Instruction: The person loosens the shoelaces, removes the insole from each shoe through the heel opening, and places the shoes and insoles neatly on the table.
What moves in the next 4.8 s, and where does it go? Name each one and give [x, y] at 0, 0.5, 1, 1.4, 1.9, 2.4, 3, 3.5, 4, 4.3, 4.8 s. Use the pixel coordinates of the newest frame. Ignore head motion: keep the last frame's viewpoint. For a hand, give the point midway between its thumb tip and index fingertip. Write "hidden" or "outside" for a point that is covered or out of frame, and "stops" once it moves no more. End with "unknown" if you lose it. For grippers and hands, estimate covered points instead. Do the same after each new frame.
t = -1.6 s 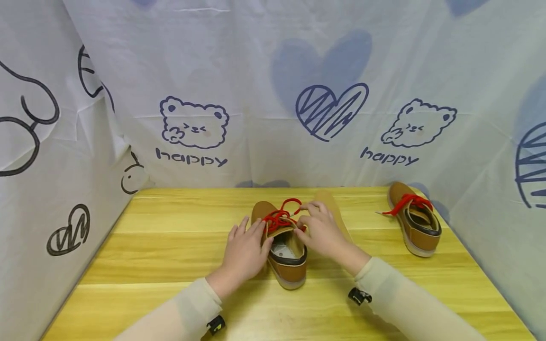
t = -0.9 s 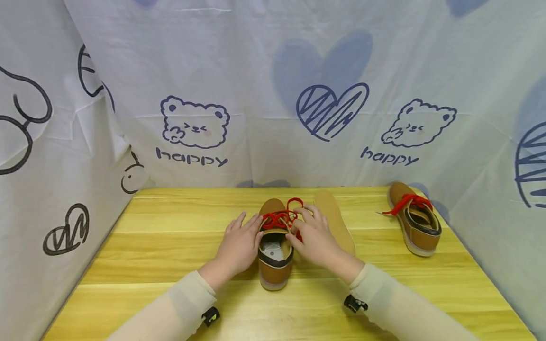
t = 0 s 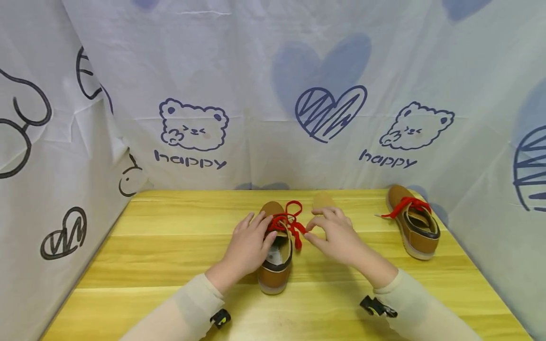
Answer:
brown shoe with red laces: [275, 246] [274, 246] [273, 246] [272, 246] [262, 244] [236, 243] [212, 243] [193, 243] [174, 243] [166, 243] [158, 243]
left hand: [273, 221] [283, 221] [293, 225] [288, 228] [276, 226] [250, 225] [226, 223] [208, 223] [191, 224] [183, 224] [174, 224]
right hand: [303, 231] [313, 232] [323, 232] [327, 230] [341, 229] [363, 222] [384, 214] [407, 206] [422, 202] [426, 198] [430, 193]

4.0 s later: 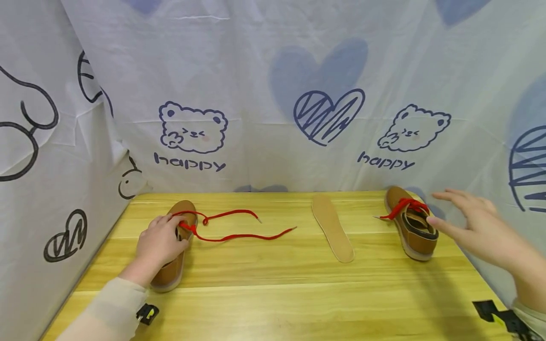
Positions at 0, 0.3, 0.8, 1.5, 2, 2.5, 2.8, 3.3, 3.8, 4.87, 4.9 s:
brown shoe with red laces: [173, 245] [165, 245] [157, 245] [152, 245] [148, 245] [144, 245] [142, 245] [141, 244] [137, 244] stops
left hand: [190, 226] [182, 226] [174, 226] [168, 226] [164, 225] [161, 224] [159, 224] [162, 224] [189, 219] [251, 240] [252, 240]
right hand: [419, 203] [424, 199] [427, 195] [423, 193] [416, 194] [410, 195] [409, 195] [409, 195] [406, 198] [399, 203] [398, 203]

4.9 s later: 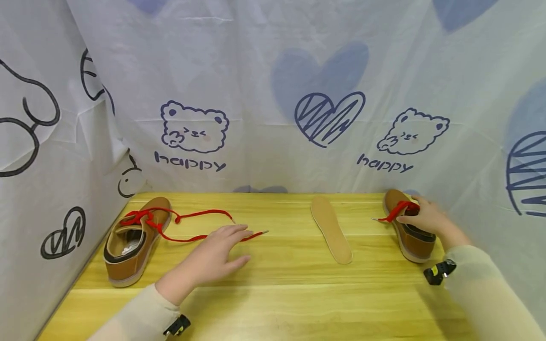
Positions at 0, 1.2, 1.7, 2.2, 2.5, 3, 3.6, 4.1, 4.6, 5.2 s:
brown shoe with red laces: [409, 225] [406, 225] [407, 226] [407, 229] [407, 231] [404, 232] [392, 232] [377, 233] [367, 234] [356, 238]
red shoelace: [403, 207] [399, 209] [400, 209] [400, 212] [401, 214] [397, 214] [384, 218] [368, 220] [359, 222] [348, 229]
left hand: [252, 240] [273, 244] [277, 240] [279, 234] [281, 230] [286, 226] [297, 218] [308, 209] [317, 203] [317, 203]

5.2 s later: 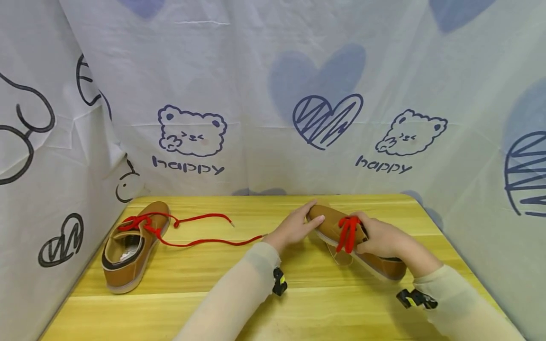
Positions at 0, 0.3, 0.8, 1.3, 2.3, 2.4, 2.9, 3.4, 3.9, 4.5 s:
brown shoe with red laces: [356, 241] [351, 241] [341, 243] [327, 248] [292, 260] [290, 261] [285, 264] stops
red shoelace: [348, 231] [344, 231] [335, 236] [322, 242] [289, 257] [287, 258] [284, 262] stops
left hand: [316, 205] [312, 208] [300, 219] [288, 228] [256, 249] [255, 250] [250, 256] [249, 258] [252, 257] [257, 258]
right hand: [343, 231] [341, 232] [331, 234] [317, 238] [289, 250] [288, 251] [284, 255] [282, 258] [287, 255] [303, 254]

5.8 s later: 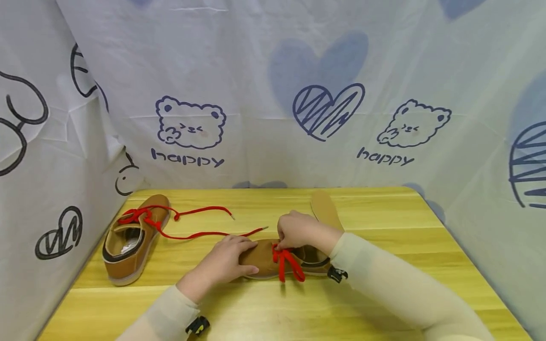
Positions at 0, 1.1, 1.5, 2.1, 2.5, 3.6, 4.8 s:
red shoelace: [286, 259] [284, 248] [284, 249] [283, 251] [287, 235] [277, 239] [278, 242]
right hand: [281, 243] [285, 202] [283, 229] [286, 233] [286, 198] [274, 210] [281, 233]

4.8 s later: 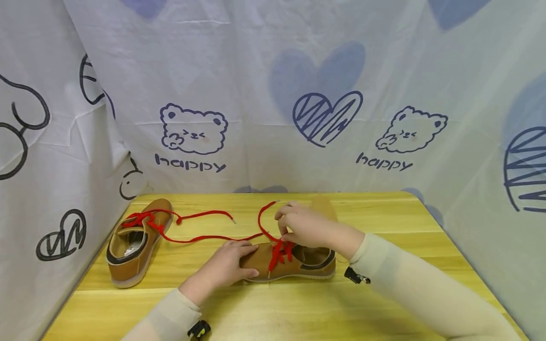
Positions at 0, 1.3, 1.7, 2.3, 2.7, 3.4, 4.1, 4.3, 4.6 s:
red shoelace: [278, 245] [288, 242] [285, 243] [284, 242] [286, 233] [286, 224] [286, 220] [286, 221] [272, 237]
right hand: [281, 236] [288, 197] [286, 229] [287, 229] [286, 202] [281, 175] [282, 162] [278, 165] [270, 187]

